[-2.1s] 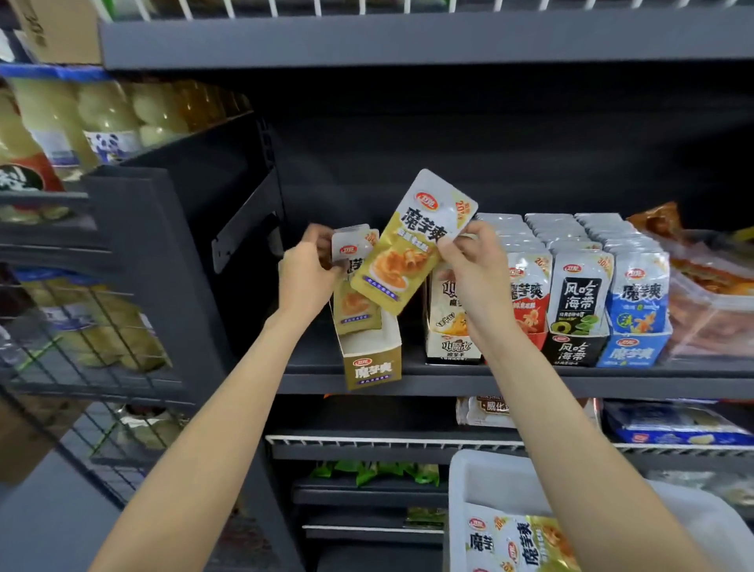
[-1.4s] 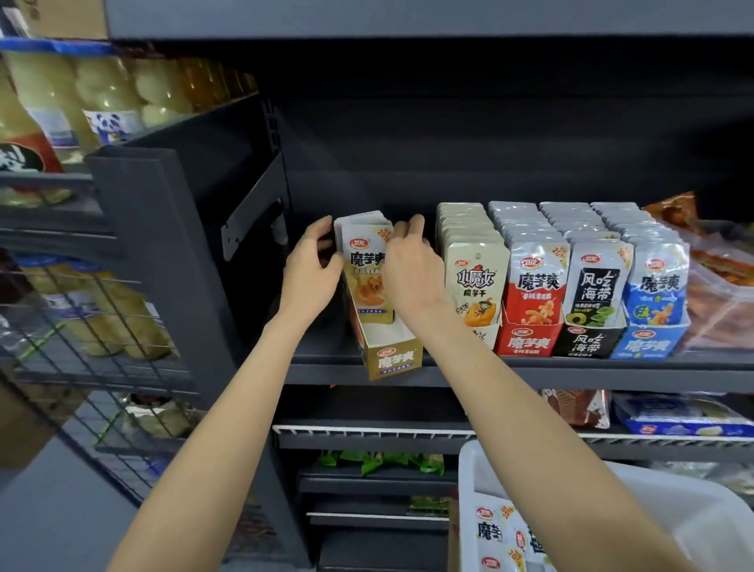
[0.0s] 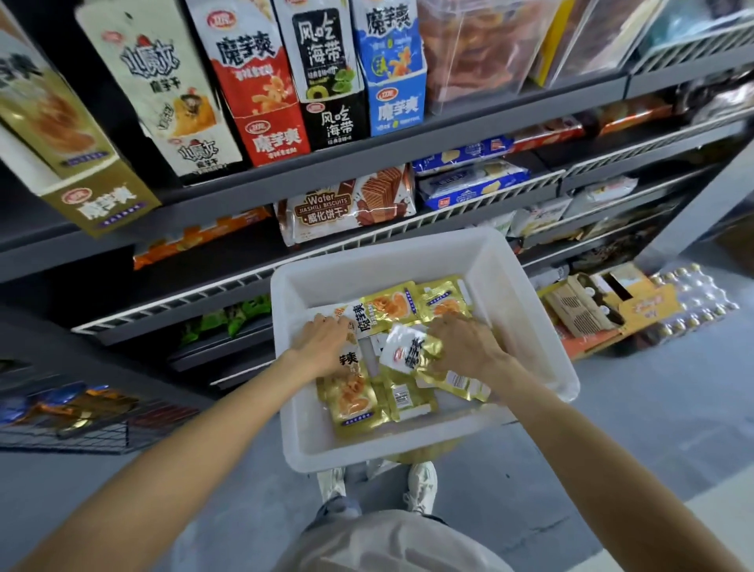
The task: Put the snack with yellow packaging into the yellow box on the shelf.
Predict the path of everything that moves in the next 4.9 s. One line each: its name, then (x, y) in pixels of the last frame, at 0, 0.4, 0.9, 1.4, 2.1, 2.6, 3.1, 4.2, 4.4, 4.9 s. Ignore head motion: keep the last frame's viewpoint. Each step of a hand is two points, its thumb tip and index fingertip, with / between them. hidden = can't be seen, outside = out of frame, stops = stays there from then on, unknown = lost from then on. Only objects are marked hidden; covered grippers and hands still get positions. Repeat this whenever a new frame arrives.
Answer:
yellow snack packet: (349, 383) (361, 365) (302, 305) outside outside hidden hidden hidden hidden hidden
yellow snack packet: (434, 363) (438, 346) (392, 258) (163, 107) outside (33, 100) (41, 107) stops
yellow snack packet: (375, 310) (375, 310) hidden hidden hidden hidden hidden (379, 313) (376, 325) (359, 317)
yellow snack packet: hidden hidden hidden hidden hidden hidden hidden (437, 313) (439, 317) (439, 298)
left hand: (356, 376)/(348, 319) (363, 334)/(360, 313) (288, 269)/(279, 262) outside outside outside outside (377, 328)/(365, 294) (368, 340)/(372, 297) (335, 296)/(326, 278)
right hand: (424, 363)/(432, 324) (434, 330)/(432, 314) (395, 263)/(388, 246) (159, 84)/(128, 75) outside (24, 51)/outside (65, 121)/(31, 87) (441, 350)/(449, 310) (432, 361)/(431, 320) (456, 289)/(451, 282)

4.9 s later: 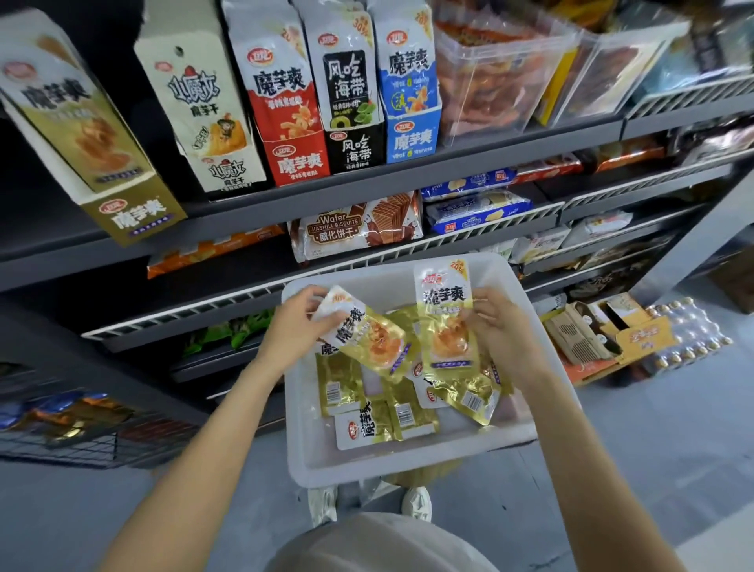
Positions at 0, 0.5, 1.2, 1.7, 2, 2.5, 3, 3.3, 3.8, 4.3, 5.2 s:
yellow snack packet: (368, 334) (211, 251) (24, 84) hidden hidden hidden hidden hidden hidden hidden hidden
yellow snack packet: (447, 318) (333, 258) (100, 14) (78, 120) (75, 118) (75, 118) (75, 118) (75, 118) (75, 118) hidden hidden
yellow snack packet: hidden (323, 380) (323, 380) (323, 380) (323, 380) (323, 380) (343, 374) (353, 385) (358, 338) (70, 152) (25, 120)
yellow snack packet: hidden hidden hidden hidden hidden hidden (449, 333) (456, 337) (428, 339) (287, 220) (98, 130)
left hand: (345, 312)/(337, 294) (185, 205)/(173, 210) outside outside outside (336, 333)/(348, 321) (367, 378)/(371, 338) (380, 382)/(357, 339) (346, 315)/(353, 307) (46, 156)/(16, 141) (27, 117)/outside
right hand: (462, 310)/(458, 303) (341, 237)/(331, 232) (117, 1)/(113, 4) (80, 78)/(96, 48) (70, 123)/(24, 78) (374, 341)/(363, 336) (430, 388)/(432, 347) (443, 367)/(444, 353) (434, 328)/(432, 307) (305, 201)/(308, 182) (101, 87)/(72, 21)

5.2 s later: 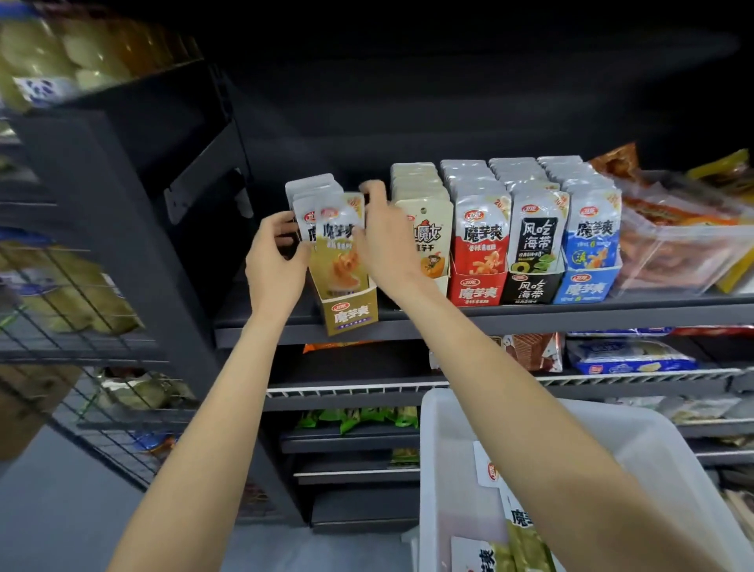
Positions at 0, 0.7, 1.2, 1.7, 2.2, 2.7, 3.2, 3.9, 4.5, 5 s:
yellow snack packet: hidden hidden (500, 470) (519, 478) (487, 469) (460, 394) (353, 248) (328, 254) hidden hidden
yellow snack packet: hidden hidden (598, 487) (580, 518) (591, 456) (535, 363) (478, 287) (363, 210) (338, 247) (338, 247)
left hand: (310, 239)/(295, 213) (488, 442)/(496, 434) (526, 505)/(507, 446) (518, 514)/(521, 455) (473, 456)/(481, 440) (446, 404)/(433, 366) (330, 224)/(324, 225) (317, 237)/(323, 206) (345, 292)/(352, 281) (509, 518)/(508, 467)
right hand: (362, 225)/(362, 187) (523, 463)/(512, 451) (574, 512)/(592, 477) (573, 534)/(569, 488) (589, 453)/(587, 451) (553, 396)/(556, 392) (497, 241)/(495, 239) (383, 175)/(383, 175) (404, 304)/(395, 286) (551, 493)/(540, 462)

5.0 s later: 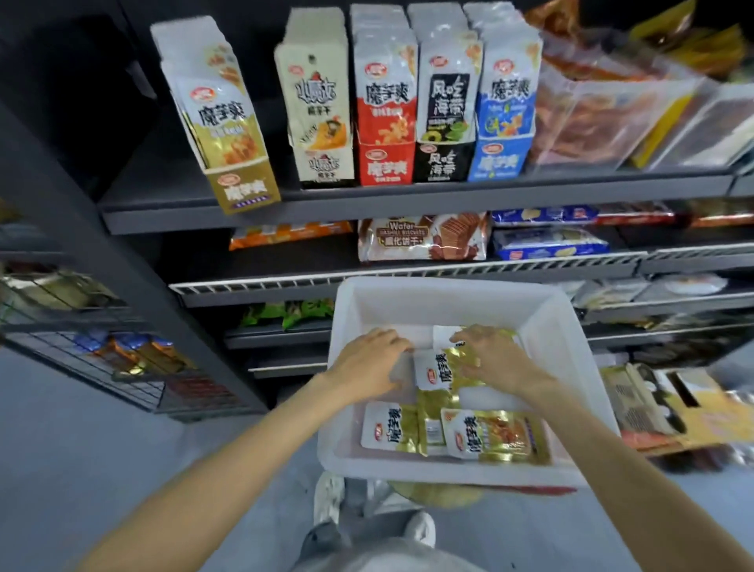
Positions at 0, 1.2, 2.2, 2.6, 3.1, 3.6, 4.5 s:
yellow snack packet: (398, 427) (398, 356) (165, 120) (147, 33) (189, 99) hidden hidden
yellow snack packet: (477, 351) (468, 348) (325, 122) (254, 13) (218, 101) (208, 122) (208, 122)
left hand: (408, 378)/(415, 338) (384, 339)/(379, 324) (81, 87)/(95, 102) (118, 21)/outside (187, 105)/(183, 44) (184, 112)/(155, 38) (407, 320)/(409, 304)
right hand: (454, 360)/(451, 336) (466, 331)/(466, 325) (334, 114)/(338, 94) (275, 20)/(280, 7) (227, 98)/(236, 76) (219, 115)/(221, 83) (450, 344)/(441, 325)

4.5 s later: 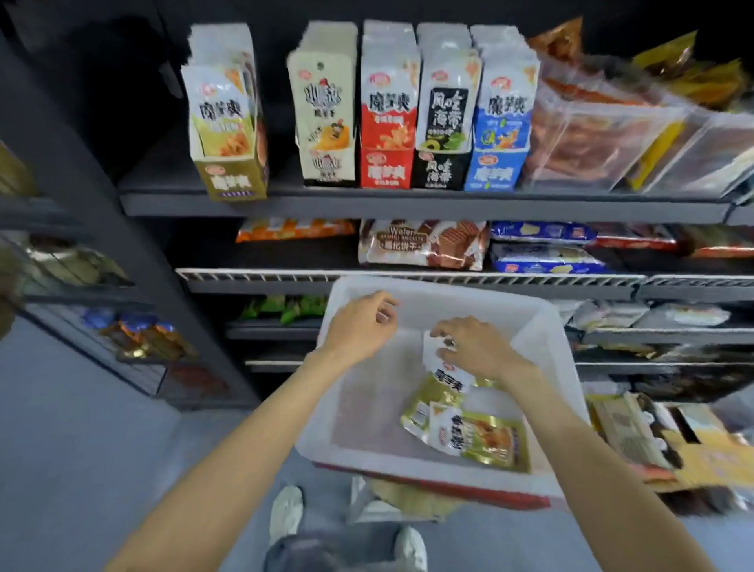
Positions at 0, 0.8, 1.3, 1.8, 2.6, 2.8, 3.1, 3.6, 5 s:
yellow snack packet: (438, 399) (426, 383) (391, 391) (384, 379) (199, 353) (129, 302) (75, 231) (68, 78) hidden
yellow snack packet: (462, 356) (468, 361) (453, 368) (465, 350) (301, 328) (257, 295) (214, 242) (218, 128) (230, 117)
left hand: (394, 318)/(398, 303) (423, 396)/(410, 373) (378, 383)/(373, 364) (371, 372)/(372, 363) (198, 373)/(194, 365) (145, 326)/(139, 316) (104, 259)/(53, 252) (108, 115)/(93, 88) (174, 123)/(158, 81)
right hand: (437, 347)/(430, 329) (480, 372)/(476, 342) (474, 382)/(460, 351) (470, 346)/(470, 339) (306, 325)/(306, 322) (260, 298)/(257, 291) (212, 239)/(200, 235) (206, 108)/(198, 103) (231, 131)/(255, 86)

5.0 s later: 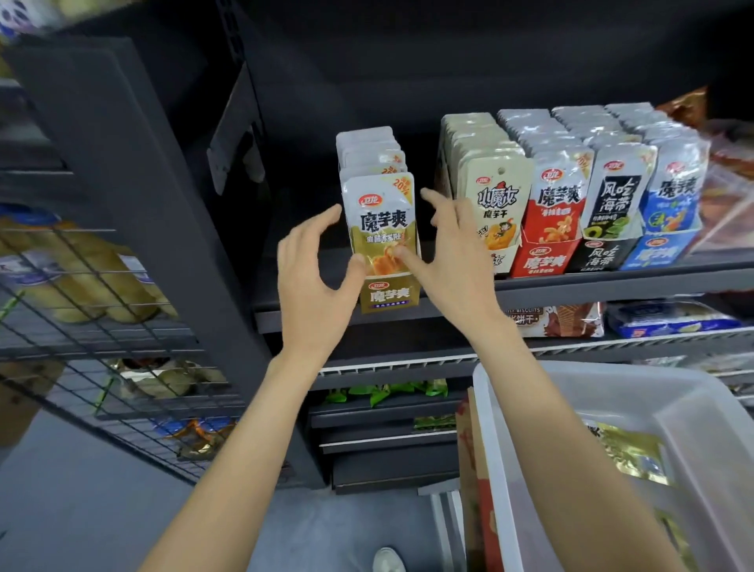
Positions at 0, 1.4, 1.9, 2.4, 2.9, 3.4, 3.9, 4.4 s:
yellow snack packet: (624, 449) (609, 447) (566, 408) (520, 350) (380, 193) (387, 229) hidden hidden
yellow snack packet: (674, 537) (635, 508) (654, 428) (568, 346) (498, 205) (466, 185) (366, 196) (380, 220)
left hand: (361, 251)/(338, 207) (568, 459)/(572, 420) (560, 397)/(569, 375) (512, 331)/(513, 326) (356, 137)/(352, 144) (380, 218)/(369, 207) (340, 199)/(339, 176) (370, 212)/(327, 163)
right hand: (397, 243)/(421, 194) (626, 509)/(631, 469) (645, 436)/(658, 423) (558, 358)/(576, 339) (497, 222)/(507, 209) (464, 200)/(468, 190) (378, 209)/(390, 197) (385, 230)/(425, 180)

